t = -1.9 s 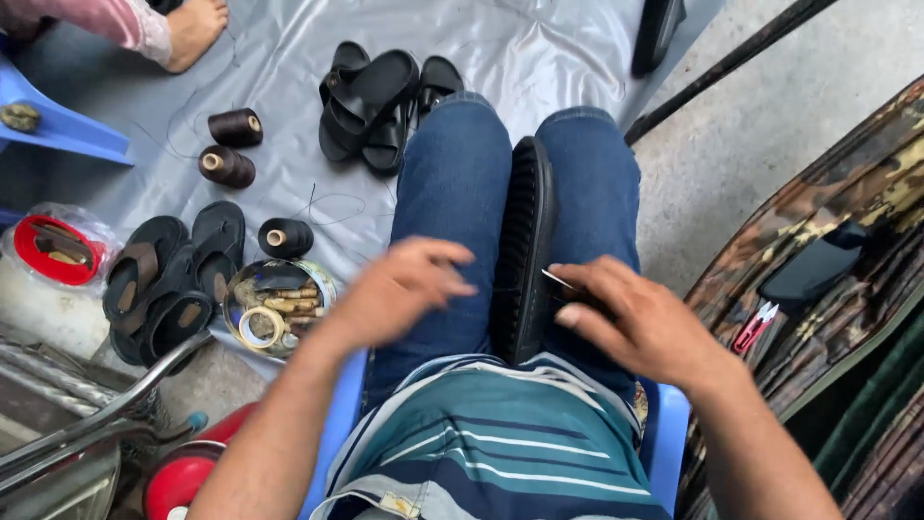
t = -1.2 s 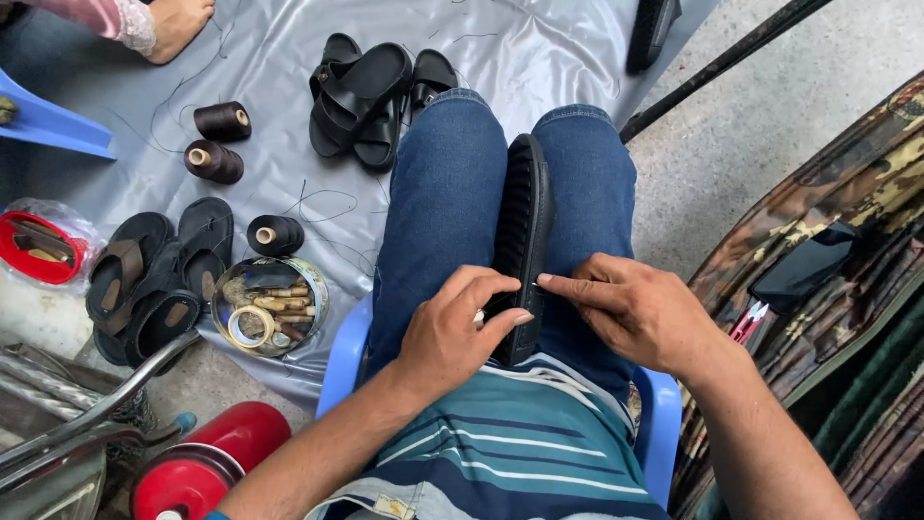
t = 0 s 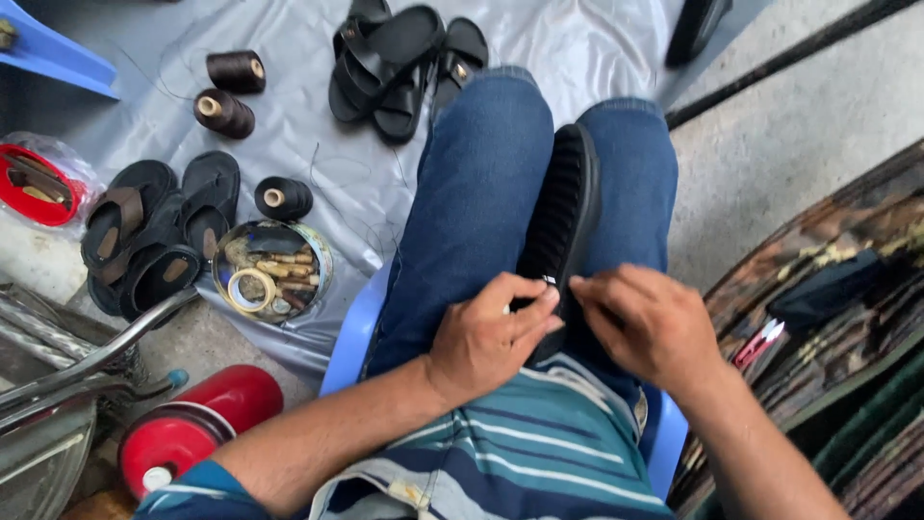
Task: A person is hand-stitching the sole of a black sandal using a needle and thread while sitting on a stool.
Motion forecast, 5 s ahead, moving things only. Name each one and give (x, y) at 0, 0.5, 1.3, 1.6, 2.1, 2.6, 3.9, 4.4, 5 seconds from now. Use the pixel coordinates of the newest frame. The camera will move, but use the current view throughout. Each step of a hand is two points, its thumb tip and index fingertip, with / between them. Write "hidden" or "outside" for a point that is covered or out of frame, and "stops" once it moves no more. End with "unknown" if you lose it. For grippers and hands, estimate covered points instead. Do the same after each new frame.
stitching awl needle: (569, 287) (559, 288) hidden hidden (615, 296) (586, 311) (612, 300) (595, 281) (575, 285)
black stitching thread: hidden hidden (597, 310) (608, 312) (582, 298) (562, 305) hidden (524, 277) hidden
left hand: (557, 321)/(564, 295) (527, 311)/(537, 305) (578, 321)/(588, 261) (583, 320)/(586, 289) (575, 299)/(589, 290) (554, 328)/(566, 325) (545, 297)/(547, 255) (395, 193)/(377, 202) (552, 306)/(554, 278)
right hand: (584, 307)/(574, 293) (583, 308)/(571, 292) (663, 331)/(623, 280) (655, 328)/(616, 281) (583, 303)/(580, 279) (578, 321)/(583, 308) (581, 287)/(581, 277) (620, 305)/(597, 272) (613, 309)/(575, 278)

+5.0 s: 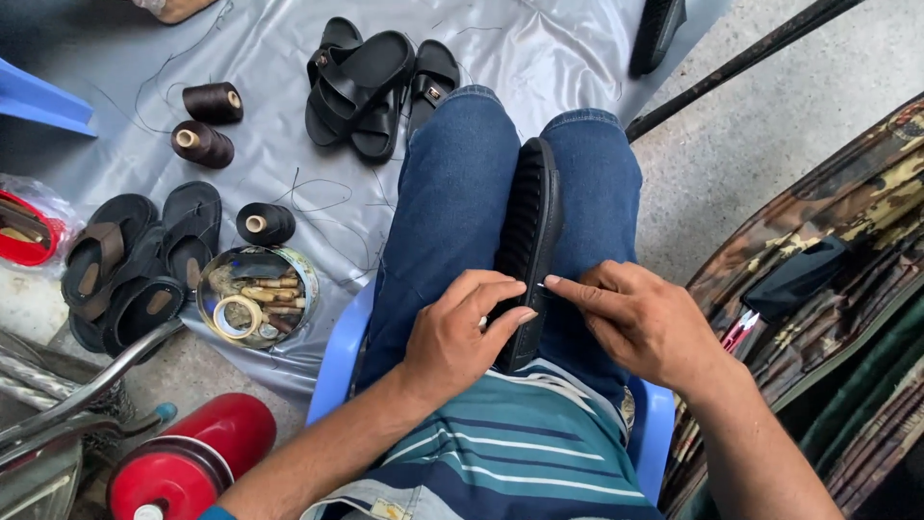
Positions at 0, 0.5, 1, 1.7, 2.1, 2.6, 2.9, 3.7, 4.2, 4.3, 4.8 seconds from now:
stitching awl needle: (549, 287) (544, 285) (540, 282) hidden hidden (567, 282) (575, 281) (597, 279) (563, 277) (554, 274) (549, 274)
black stitching thread: hidden hidden hidden hidden (581, 279) (551, 288) (609, 261) (602, 228) stops
left hand: (527, 309)/(526, 282) (528, 312)/(530, 289) (505, 316)/(519, 302) (516, 292)/(550, 256) (571, 325)/(573, 260) (538, 308)/(542, 305) (523, 308)/(531, 302) (516, 302)/(532, 276) (405, 202)/(408, 196) (500, 269)/(503, 244) (530, 302)/(532, 274)
right hand: (586, 308)/(547, 280) (575, 306)/(545, 286) (556, 297)/(546, 281) (572, 305)/(545, 276) (638, 316)/(600, 263) (571, 296)/(565, 289) (706, 242)/(703, 257) (570, 266)/(566, 265) (594, 291)/(560, 270) (590, 287)/(552, 267) (593, 299)/(551, 269)

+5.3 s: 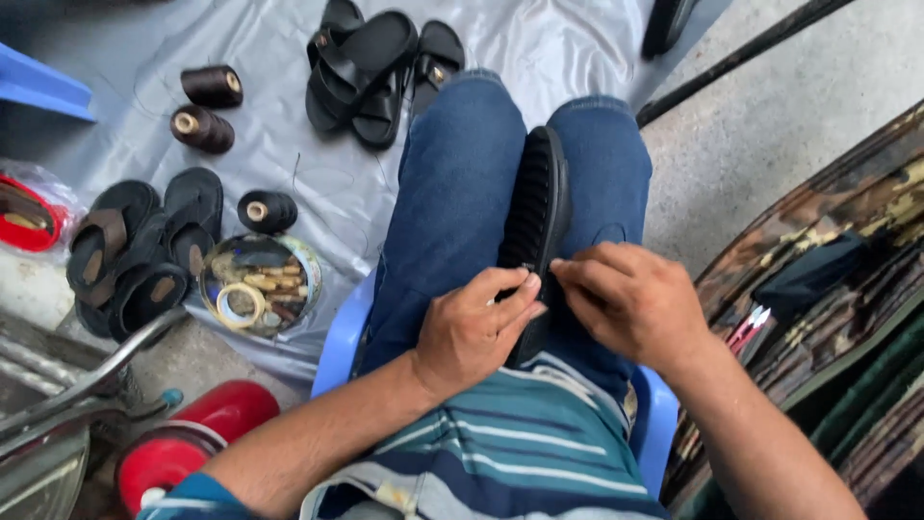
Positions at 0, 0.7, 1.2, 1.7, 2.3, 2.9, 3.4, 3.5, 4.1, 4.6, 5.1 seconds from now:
stitching awl needle: (549, 270) (554, 271) hidden hidden hidden (597, 280) (601, 273) (584, 258) (562, 261) (555, 268) (554, 267)
black stitching thread: (609, 230) (614, 232) (606, 266) (559, 285) hidden hidden (515, 271) (509, 267) hidden hidden hidden
left hand: (540, 302)/(548, 279) (517, 277)/(535, 243) (566, 307)/(575, 252) (535, 286)/(546, 281) (530, 303)/(539, 301) (522, 364)/(545, 340) (468, 269)/(493, 256) (409, 214)/(423, 232) (537, 292)/(536, 262) (542, 301)/(547, 274) (539, 298)/(548, 275)
right hand: (563, 291)/(554, 275) (567, 291)/(557, 270) (660, 307)/(615, 256) (571, 302)/(573, 307) unknown

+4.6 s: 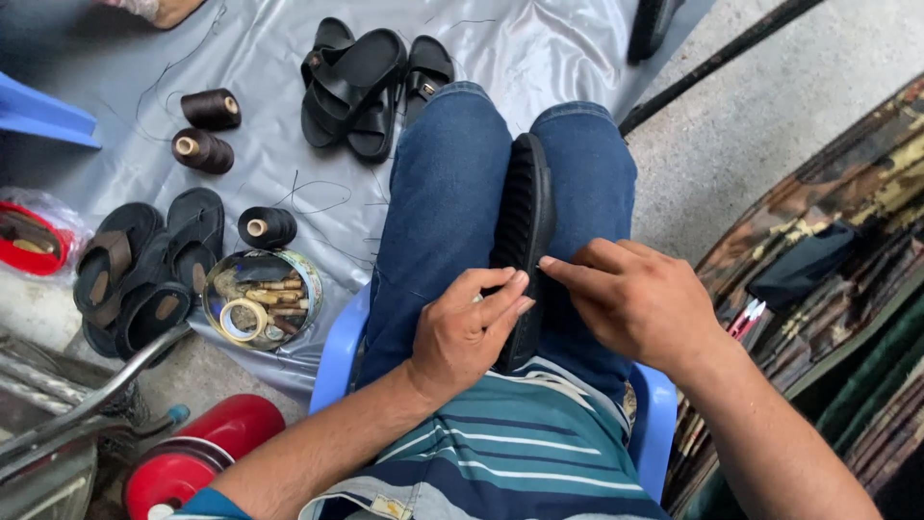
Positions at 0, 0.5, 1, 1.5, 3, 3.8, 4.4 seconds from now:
stitching awl needle: (540, 267) (540, 266) (536, 268) hidden (592, 266) (580, 248) (547, 262)
left hand: (529, 300)/(531, 273) (526, 297)/(533, 274) (502, 290)/(515, 278) (506, 285)/(548, 250) (501, 308)/(510, 314) (377, 214)/(397, 211) (527, 290)/(522, 259)
right hand: (580, 284)/(547, 266) (555, 278)/(546, 268) (561, 285)/(542, 267) (623, 314)/(576, 255) (575, 268)/(570, 259) (583, 293)/(574, 244) (589, 279)/(545, 260)

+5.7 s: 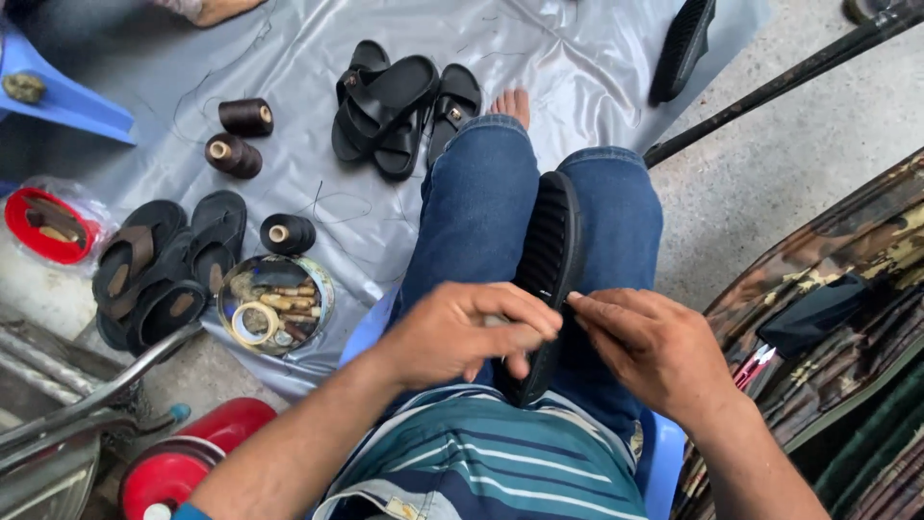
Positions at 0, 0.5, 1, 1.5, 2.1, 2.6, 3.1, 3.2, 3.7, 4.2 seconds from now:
stitching awl needle: (563, 299) (600, 313) (640, 328) (621, 337) (608, 303) (608, 319) (576, 297) (572, 294) stops
black stitching thread: hidden hidden (592, 303) (560, 305) hidden hidden (578, 313) (581, 315) (581, 315) hidden
left hand: (533, 332)/(543, 326) (516, 307)/(577, 279) (568, 308)/(573, 299) (533, 339)/(544, 334) (522, 379)/(543, 396) (522, 308)/(544, 287) (479, 274)/(479, 249) (535, 319)/(534, 287) (552, 321)/(546, 300) (547, 316)/(550, 297)
right hand: (589, 319)/(570, 299) (613, 341)/(582, 304) (612, 346)/(599, 284) (593, 332)/(595, 324) (586, 299)/(579, 293) (581, 311)/(577, 301) (617, 325)/(578, 294) (616, 318)/(575, 290) (612, 324)/(571, 287) (594, 309)/(573, 293)

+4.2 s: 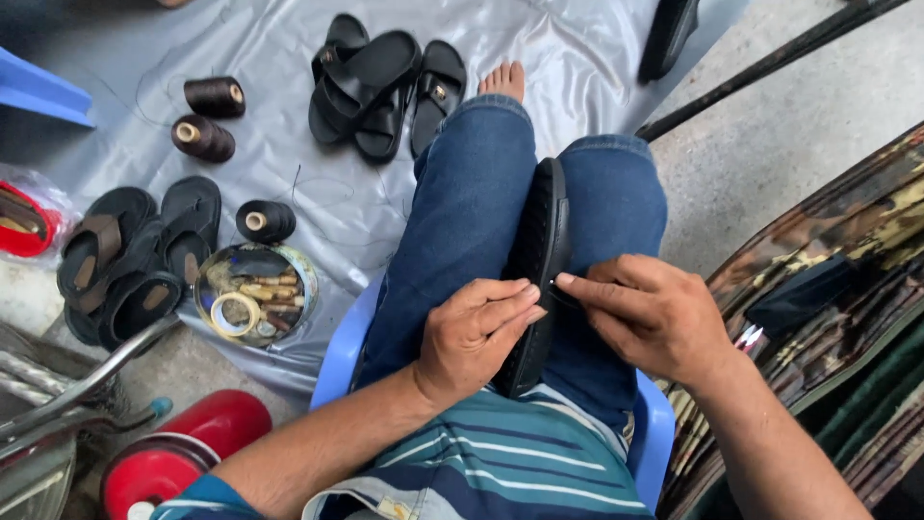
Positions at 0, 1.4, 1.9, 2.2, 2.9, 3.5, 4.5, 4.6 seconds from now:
black sandal with ribbed sole: (537, 273) (542, 286) (547, 289) (548, 289) (547, 290) (542, 296) (545, 287) (543, 286)
stitching awl needle: (557, 283) hidden (645, 317) (585, 296) (596, 301) (609, 319) hidden hidden
black stitching thread: hidden hidden (586, 318) (563, 310) (572, 350) hidden hidden hidden
left hand: (537, 311)/(540, 291) (503, 309)/(569, 270) (572, 311)/(575, 297) (554, 337)/(556, 333) (512, 327)/(524, 324) (512, 315)/(540, 290) (551, 315)/(550, 288) (552, 314)/(553, 289)
right hand: (585, 301)/(564, 286) (606, 338)/(574, 290) (617, 348)/(608, 268) (581, 321)/(587, 323) (588, 305)/(585, 292) (584, 311)/(584, 301) (617, 316)/(572, 284) (617, 316)/(572, 284)

